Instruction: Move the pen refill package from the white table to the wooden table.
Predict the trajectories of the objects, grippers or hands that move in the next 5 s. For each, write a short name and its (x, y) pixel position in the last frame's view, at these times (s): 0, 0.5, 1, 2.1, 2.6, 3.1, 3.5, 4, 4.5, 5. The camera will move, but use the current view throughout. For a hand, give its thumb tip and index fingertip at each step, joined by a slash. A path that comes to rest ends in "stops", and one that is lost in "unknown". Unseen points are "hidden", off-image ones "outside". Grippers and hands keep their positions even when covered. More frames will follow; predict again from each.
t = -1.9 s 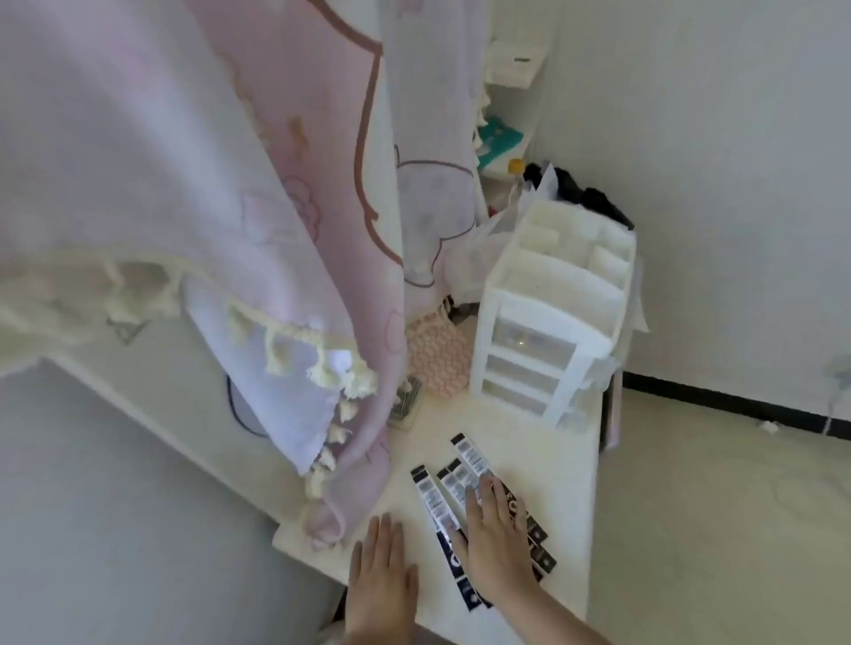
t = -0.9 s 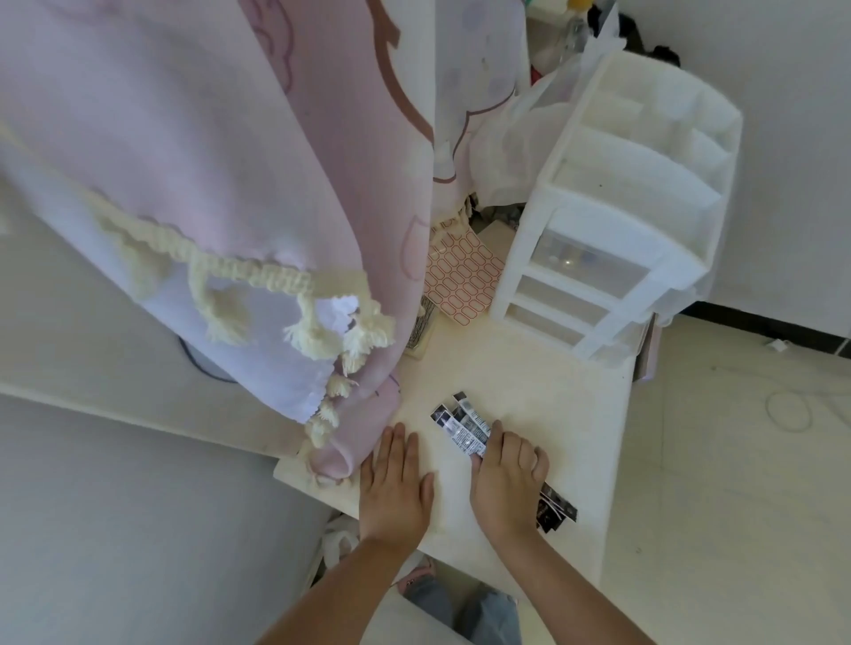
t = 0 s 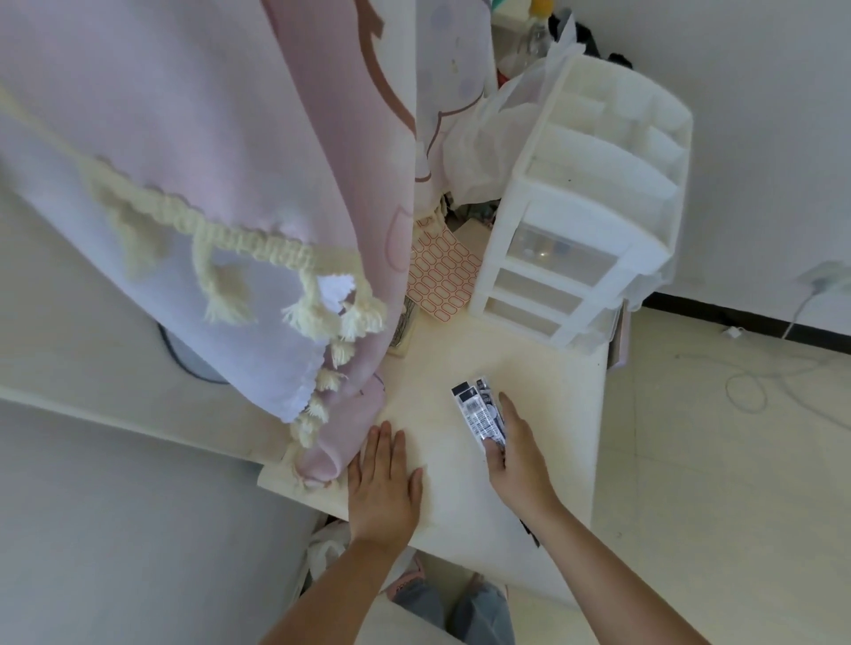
bunch of black and white refill packages: (500, 452) (532, 484) outside outside outside outside outside hidden hidden hidden
left hand: (409, 448)/(393, 435) (419, 447)/(399, 452) (733, 618)/(701, 548) outside outside outside outside outside unknown
right hand: (487, 434)/(496, 389) (513, 460)/(524, 418) outside/(781, 619) outside outside unknown

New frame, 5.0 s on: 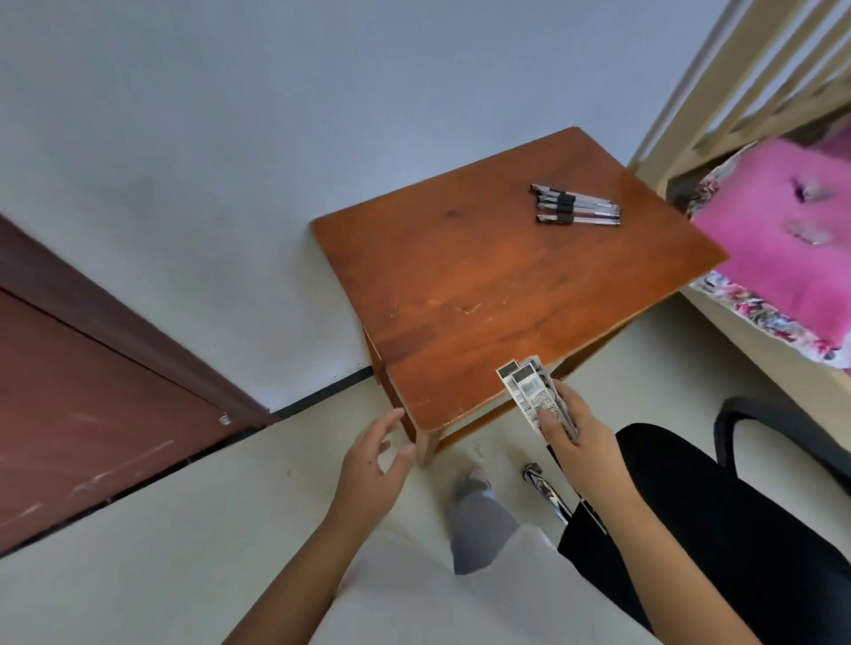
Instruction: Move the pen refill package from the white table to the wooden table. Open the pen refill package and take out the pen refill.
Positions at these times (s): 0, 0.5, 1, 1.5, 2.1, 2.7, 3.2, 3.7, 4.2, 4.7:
bunch of black and white refill packages: (551, 420) (462, 275) (396, 234) (402, 228) stops
clear pen barrel with black grip: (578, 221) (578, 221) (578, 221) (578, 221) (578, 221) (578, 221) (567, 254) (522, 253) (479, 243) (473, 257)
clear pen cap with black clip: (549, 218) (549, 218) (549, 218) (549, 218) (549, 218) (549, 218) (538, 236) (542, 212) (508, 218) (501, 239)
left hand: (409, 443)/(407, 409) (412, 301)/(392, 290) (404, 278)/(374, 292) (417, 279)/(380, 296) (448, 303)/(412, 290) (495, 317)/(458, 303) (494, 315)/(458, 300) (516, 272)/(491, 255) (500, 228)/(495, 221) (506, 237)/(493, 235)
right hand: (539, 404)/(540, 371) (453, 255)/(439, 238) (378, 219)/(364, 200) (450, 272)/(438, 265) (474, 285)/(455, 261) (574, 235)/(567, 211) (565, 253)/(546, 224) (544, 237)/(541, 207) (522, 215)/(512, 213) (513, 240)/(504, 231)

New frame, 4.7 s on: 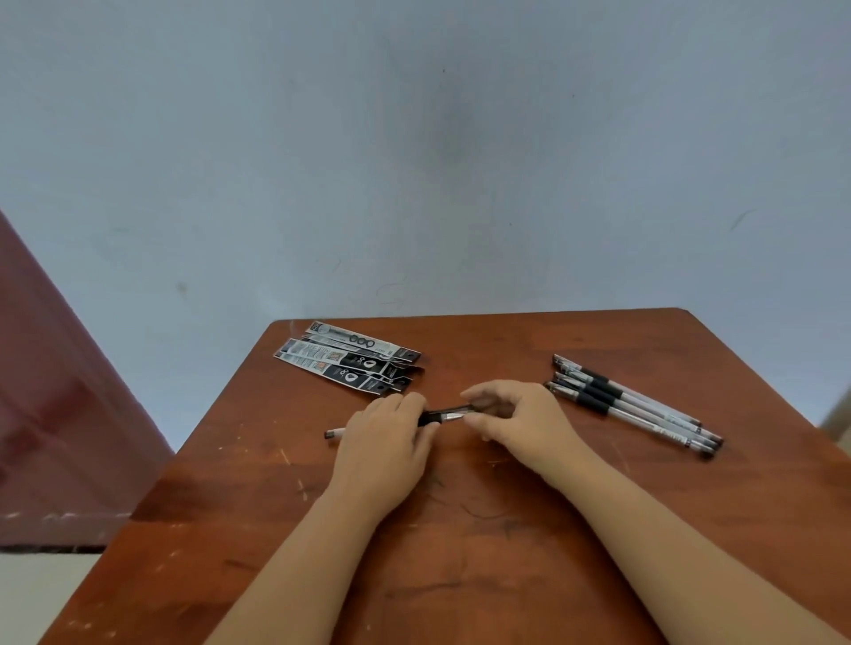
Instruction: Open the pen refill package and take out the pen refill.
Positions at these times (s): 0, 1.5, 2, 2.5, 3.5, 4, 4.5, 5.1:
clear pen barrel with black grip: (399, 423) (386, 444) (384, 442) (389, 442) (357, 429) (381, 426) (399, 431) (395, 435)
clear pen cap with black clip: (459, 414) (461, 426) (456, 426) (454, 422) (485, 387) (462, 369) stops
silver cone pen tip: hidden hidden hidden hidden (414, 391) (434, 390) (463, 419) (458, 424)
left hand: (440, 405)/(431, 397) (453, 422)/(446, 416) (452, 421)/(447, 412) (449, 415)/(453, 401) (394, 391)/(402, 378) (414, 387)/(421, 365) (445, 425)/(445, 422) (448, 432)/(447, 428)
right hand: (461, 416)/(453, 398) (459, 432)/(449, 421) (461, 428)/(448, 416) (461, 425)/(447, 414) (482, 387)/(485, 375) (465, 362)/(471, 358) (454, 400)/(460, 437) (449, 413)/(450, 435)

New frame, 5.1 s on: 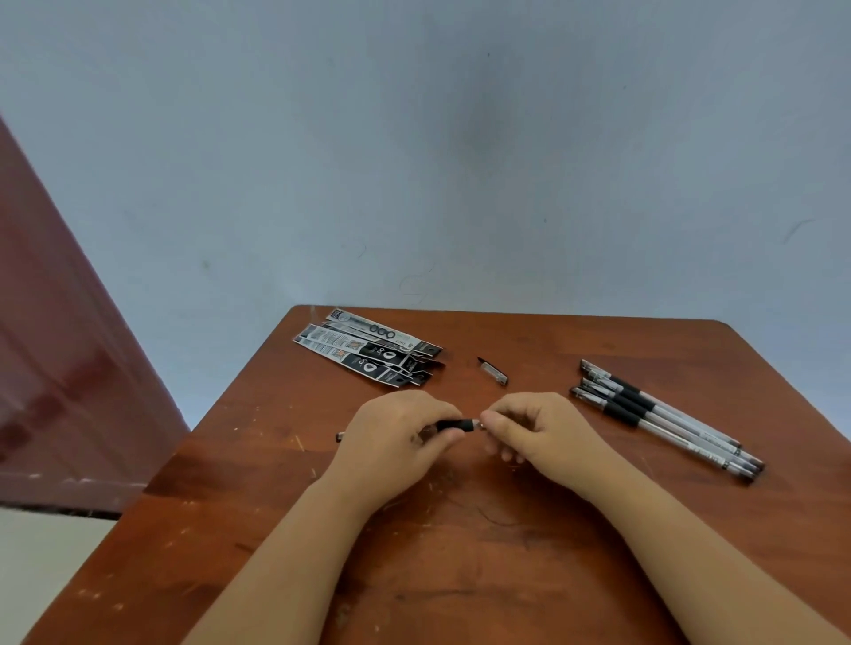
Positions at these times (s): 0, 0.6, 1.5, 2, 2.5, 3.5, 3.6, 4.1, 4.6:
clear pen barrel with black grip: (412, 430) (411, 427) (413, 429) (412, 421) (389, 407) (409, 411) (409, 413) (412, 407) (442, 420)
silver cone pen tip: (480, 424) (481, 421) (510, 395) hidden hidden (513, 396) stops
thin translucent pen refill: hidden hidden (490, 416) (483, 413) (476, 410) (516, 334) (510, 329) (500, 340) (502, 342)
left hand: (470, 431)/(468, 427) (463, 433)/(467, 421) (464, 410)/(468, 395) (459, 425)/(458, 423) (439, 424)/(439, 413) (433, 377)/(437, 360) (432, 377)/(439, 364) (433, 377)/(442, 356) (423, 381)/(423, 344)
right hand: (471, 411)/(472, 435) (470, 408)/(468, 408) (500, 388)/(501, 378) (462, 419)/(458, 401) (493, 406)/(483, 411) (545, 330)/(543, 334) (535, 322)/(531, 327) (521, 344)/(520, 349) (480, 411)/(466, 404)

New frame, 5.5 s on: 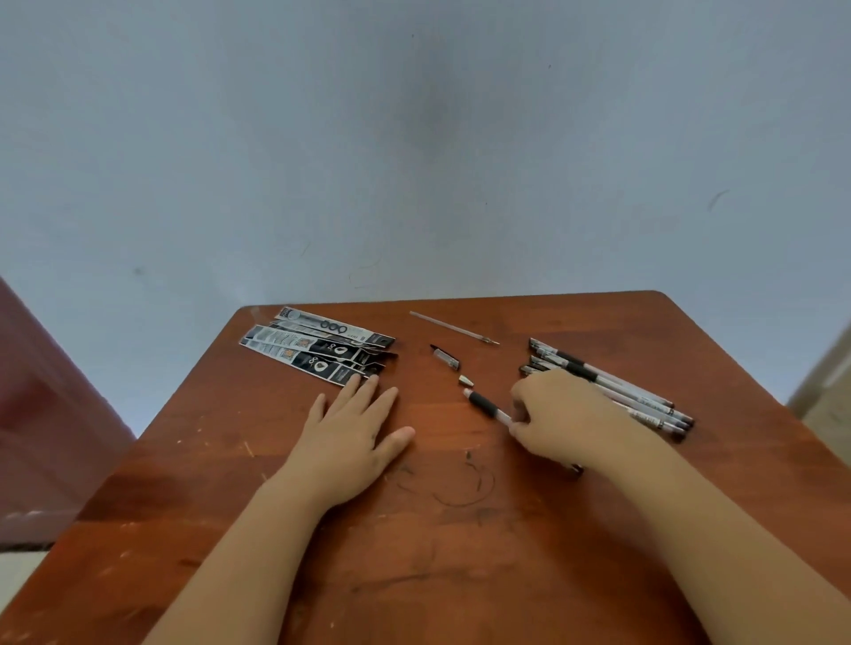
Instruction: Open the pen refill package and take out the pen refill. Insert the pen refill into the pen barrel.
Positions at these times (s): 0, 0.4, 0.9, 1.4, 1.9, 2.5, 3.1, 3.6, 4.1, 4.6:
clear pen barrel with black grip: (601, 374) (601, 374) (601, 374) (601, 374) (601, 374) (601, 374) (595, 373) (572, 373) (450, 381) (412, 397)
clear pen cap with black clip: (544, 347) (544, 347) (544, 347) (544, 347) (544, 347) (544, 347) (538, 346) (549, 281) (495, 364) (471, 385)
left hand: (411, 422)/(398, 372) (411, 420)/(398, 373) (391, 409)/(380, 368) (392, 402)/(379, 362) (282, 408)/(269, 375) (278, 410)/(265, 376) (363, 424)/(348, 379) (415, 389)/(396, 336) (460, 368)/(479, 333) (466, 376)/(468, 373)
right hand: (504, 413)/(507, 409) (488, 413)/(503, 406) (482, 401)/(484, 395) (477, 389)/(488, 375) (344, 345)/(356, 335) (350, 339)/(355, 336) (537, 372)/(533, 363) (545, 273)/(523, 234) (498, 349)/(493, 354) (477, 378)/(461, 380)

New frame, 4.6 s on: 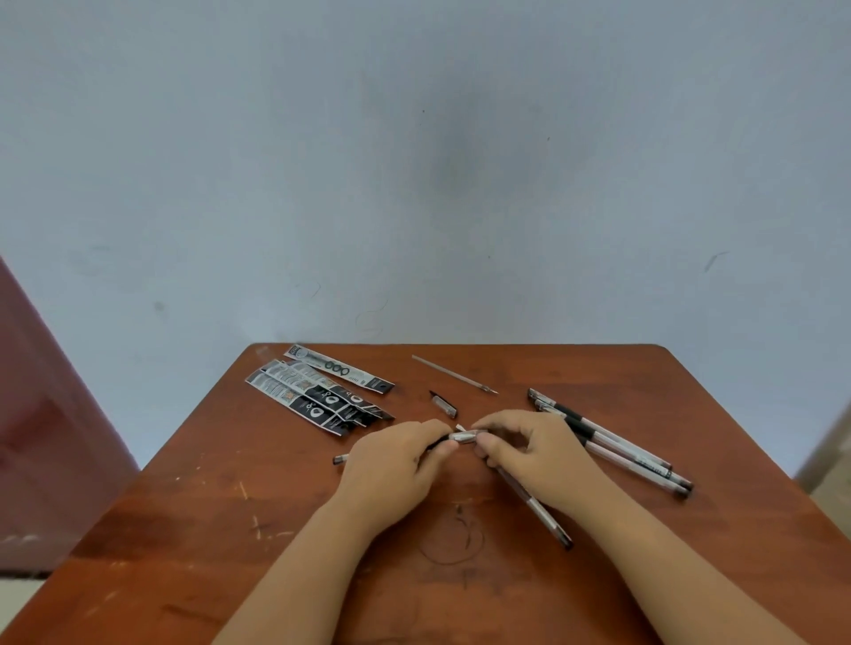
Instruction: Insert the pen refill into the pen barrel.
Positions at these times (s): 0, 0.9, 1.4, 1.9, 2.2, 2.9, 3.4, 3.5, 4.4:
clear pen barrel with black grip: (406, 447) (400, 453) (368, 441) (331, 430) (335, 429) (380, 422) (419, 435) (420, 437) (415, 446)
clear pen cap with black clip: (465, 436) (471, 442) (481, 423) (440, 416) (420, 407) hidden hidden hidden (420, 415)
silver cone pen tip: hidden hidden (434, 419) (380, 383) (381, 386) (443, 407) (484, 438) (486, 442) (484, 447)
left hand: (459, 429)/(463, 424) (463, 440)/(467, 430) (447, 415)/(439, 390) (357, 389)/(365, 371) (357, 389)/(367, 371) (417, 404)/(423, 392) (463, 439)/(461, 429) (464, 443)/(462, 432) (462, 450)/(464, 449)
right hand: (470, 432)/(454, 432) (472, 434)/(461, 424) (494, 424)/(483, 413) (446, 441)/(450, 439) (428, 400)/(429, 404) (467, 377)/(462, 387) (477, 411)/(500, 462) (478, 417)/(497, 457) (474, 429)/(466, 440)

